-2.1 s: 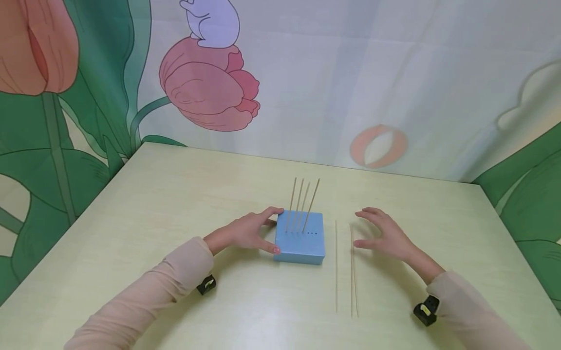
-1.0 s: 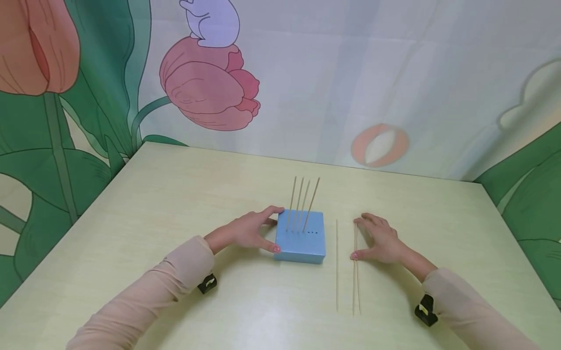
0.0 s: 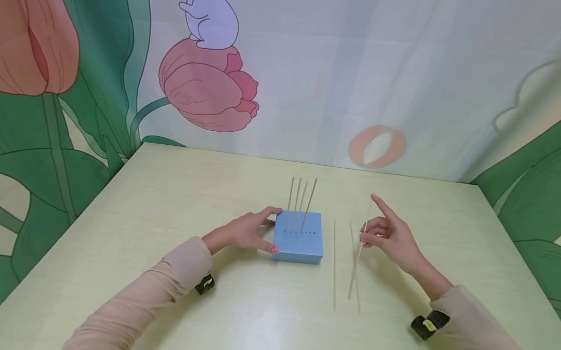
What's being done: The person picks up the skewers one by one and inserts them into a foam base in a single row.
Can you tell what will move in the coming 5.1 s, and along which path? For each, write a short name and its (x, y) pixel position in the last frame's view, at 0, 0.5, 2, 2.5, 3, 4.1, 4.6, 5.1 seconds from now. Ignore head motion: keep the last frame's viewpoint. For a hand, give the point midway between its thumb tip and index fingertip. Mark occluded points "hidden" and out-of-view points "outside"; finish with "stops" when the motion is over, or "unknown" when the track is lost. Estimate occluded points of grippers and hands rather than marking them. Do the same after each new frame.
thin wooden skewer: (359, 249) (361, 232) (326, 199) (320, 202) (316, 206) stops
right hand: (359, 211) (363, 198) (321, 194) (315, 195) (311, 200) (338, 216) (346, 231) (347, 234)

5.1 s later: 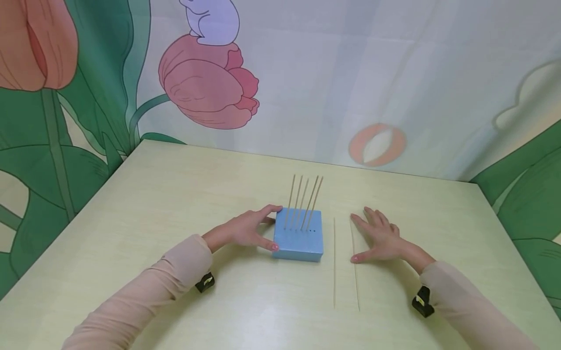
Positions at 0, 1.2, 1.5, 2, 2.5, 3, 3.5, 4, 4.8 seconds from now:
thin wooden skewer: (355, 264) (360, 264) (365, 262) (365, 232) (354, 203) (335, 195) (323, 198) (322, 199) (318, 204)
right hand: (347, 231) (353, 227) (357, 221) (360, 201) (346, 202) (327, 197) (316, 198) (315, 198) (319, 204)

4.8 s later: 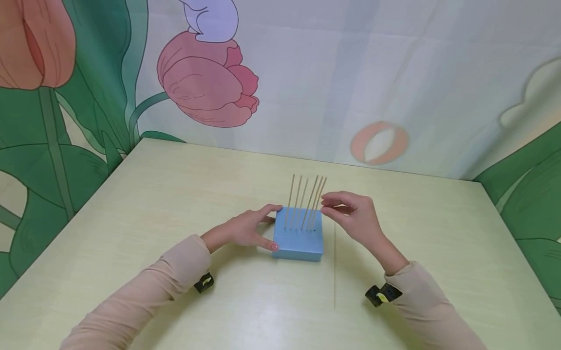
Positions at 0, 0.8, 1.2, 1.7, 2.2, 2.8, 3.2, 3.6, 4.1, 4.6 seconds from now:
thin wooden skewer: (335, 262) (335, 262) (335, 262) (336, 263) (338, 259) (346, 232) (347, 206) (339, 192) (333, 196) (324, 204)
right hand: (319, 203) (333, 220) (331, 224) (330, 227) (338, 218) (347, 201) (344, 191) (330, 193) (325, 195) (317, 204)

